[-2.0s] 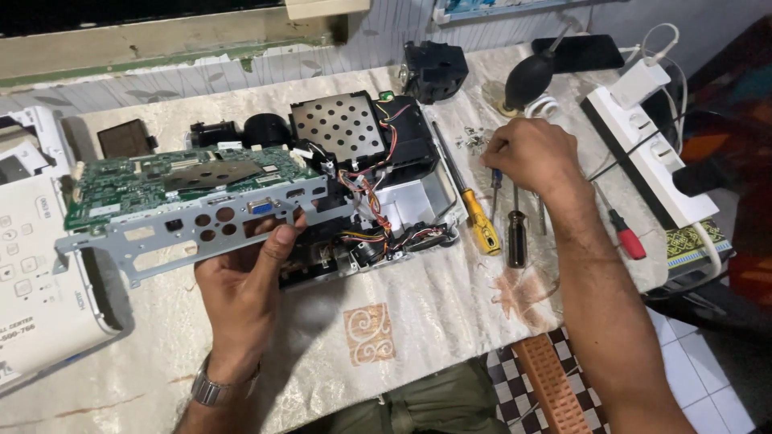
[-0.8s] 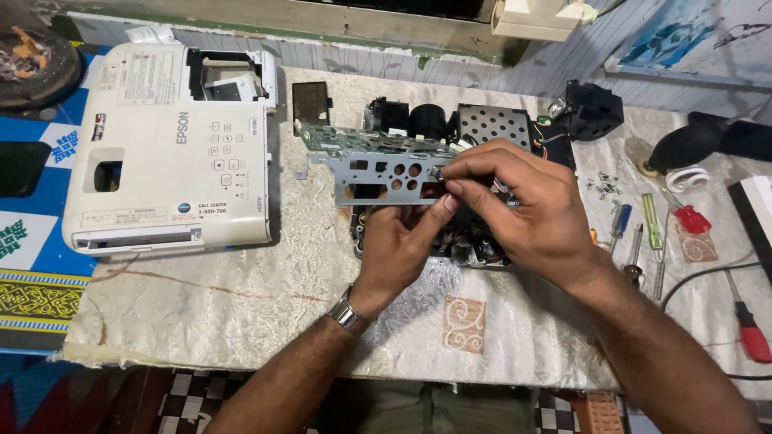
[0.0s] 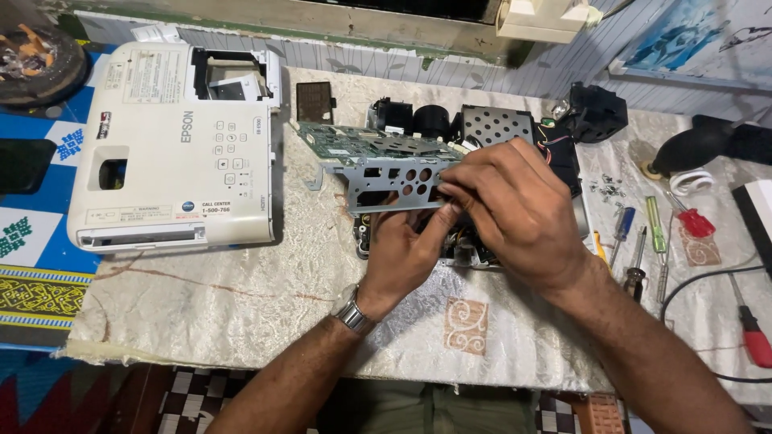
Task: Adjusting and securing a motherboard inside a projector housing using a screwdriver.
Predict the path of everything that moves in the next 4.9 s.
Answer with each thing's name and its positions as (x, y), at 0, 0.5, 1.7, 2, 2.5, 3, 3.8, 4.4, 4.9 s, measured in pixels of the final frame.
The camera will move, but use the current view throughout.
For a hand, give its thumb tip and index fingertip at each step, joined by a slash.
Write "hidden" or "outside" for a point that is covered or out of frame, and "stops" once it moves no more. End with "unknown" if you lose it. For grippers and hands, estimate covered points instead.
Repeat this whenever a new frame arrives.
left hand: (451, 208)/(452, 226) (449, 207)/(460, 208) (448, 208)/(454, 214) (449, 208)/(454, 220) (448, 211)/(451, 224) (443, 220)/(442, 237) (449, 210)/(451, 214) (447, 209)/(451, 232) (443, 207)/(437, 234)
right hand: (444, 185)/(449, 170) (441, 181)/(445, 169) (439, 180)/(446, 171) (439, 179)/(455, 173) (433, 185)/(453, 171) (427, 205)/(461, 171) (438, 184)/(454, 172) stops

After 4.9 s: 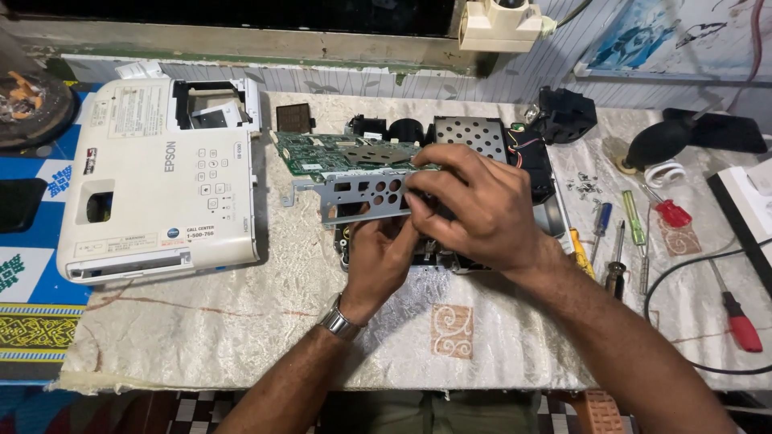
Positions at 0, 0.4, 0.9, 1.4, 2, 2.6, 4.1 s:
black-handled screwdriver: (616, 264) (616, 264) (616, 264) (616, 264) (621, 280) (649, 226) (477, 231)
left hand: (417, 215)/(415, 242) (418, 214)/(412, 244) (417, 216)/(407, 251) (411, 214)/(394, 254) (421, 213)/(402, 243) (409, 221)/(401, 231) (414, 208)/(423, 208)
right hand: (408, 189)/(414, 181) (403, 187)/(413, 175) (412, 186)/(415, 180) (409, 177)/(411, 178) (611, 259)/(623, 267) (638, 237)/(647, 228) (478, 253)/(483, 230)

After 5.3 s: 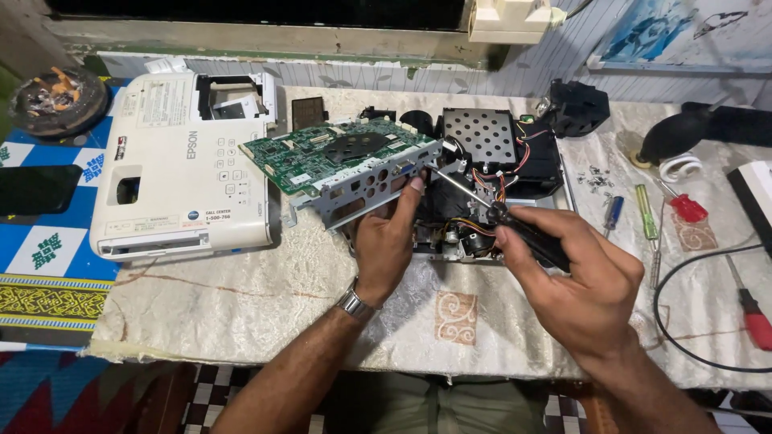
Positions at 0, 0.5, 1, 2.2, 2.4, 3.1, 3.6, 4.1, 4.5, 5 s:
green motherboard with metal port bracket: (344, 163) (346, 163) (350, 164) (336, 163) (340, 161) (328, 162) (362, 164) (386, 166) (370, 149) (383, 151)
black-handled screwdriver: (503, 217) (488, 216) (498, 214) (488, 217) (494, 217) (496, 232) (603, 205) (593, 210) (593, 222) (593, 222)
left hand: (409, 211)/(415, 178) (417, 199)/(417, 228) (418, 201)/(419, 217) (394, 220)/(415, 188) (409, 211)/(414, 185) (380, 204)/(415, 180) (421, 202)/(423, 208) (441, 215)/(441, 219) (432, 213)/(434, 215) (435, 203)/(438, 206)
right hand: (502, 234)/(519, 212) (490, 233)/(499, 213) (496, 231)/(508, 209) (503, 224)/(491, 212) (483, 242)/(489, 202) (518, 236)/(489, 219) (593, 220)/(596, 200) (595, 218)/(588, 208) (641, 170)/(635, 162) (605, 182)/(604, 179)

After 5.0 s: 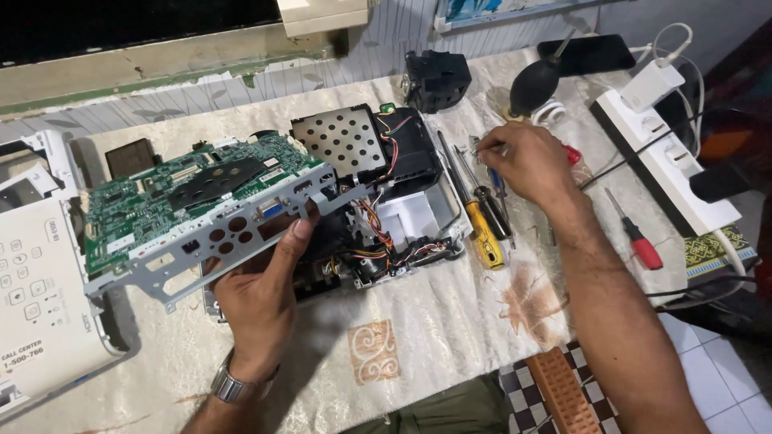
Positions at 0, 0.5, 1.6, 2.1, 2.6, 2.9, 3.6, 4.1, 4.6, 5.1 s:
left hand: (302, 245)/(306, 247) (300, 240)/(295, 236) (296, 221)/(287, 219) (299, 223)/(289, 223) (296, 226)/(277, 220) (298, 227)/(286, 227) (299, 223)/(285, 212) (298, 221)/(287, 213) (300, 221)/(292, 216) (283, 232)/(289, 259)
right hand: (482, 153)/(481, 149) (498, 140)/(490, 133) (484, 139)/(491, 142) (479, 141)/(488, 142) (486, 143)/(489, 144) (478, 142)/(489, 141) (489, 137)/(489, 139) (491, 139)/(495, 134) (481, 139)/(488, 139) (452, 166)/(465, 162)

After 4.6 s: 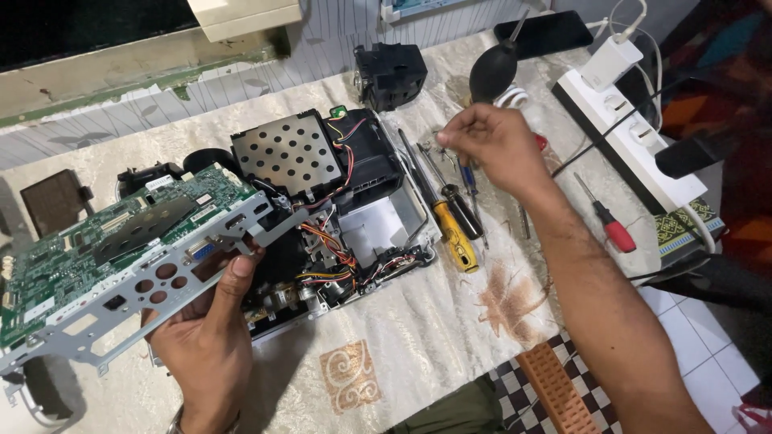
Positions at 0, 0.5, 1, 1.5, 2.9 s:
green motherboard with metal port bracket: (133, 253) (157, 244) (150, 244) (154, 248) (151, 254)
yellow-handled screwdriver: (443, 211) (443, 211) (442, 198) (436, 153) (439, 169)
left hand: (245, 255)/(235, 250) (230, 267)/(241, 294) (246, 265)/(257, 304) (250, 262)/(246, 325) (250, 267)/(239, 338)
right hand: (441, 138)/(449, 137) (416, 167)/(429, 161) (418, 154)/(430, 152) (440, 87)/(466, 94) (462, 51)/(468, 47)

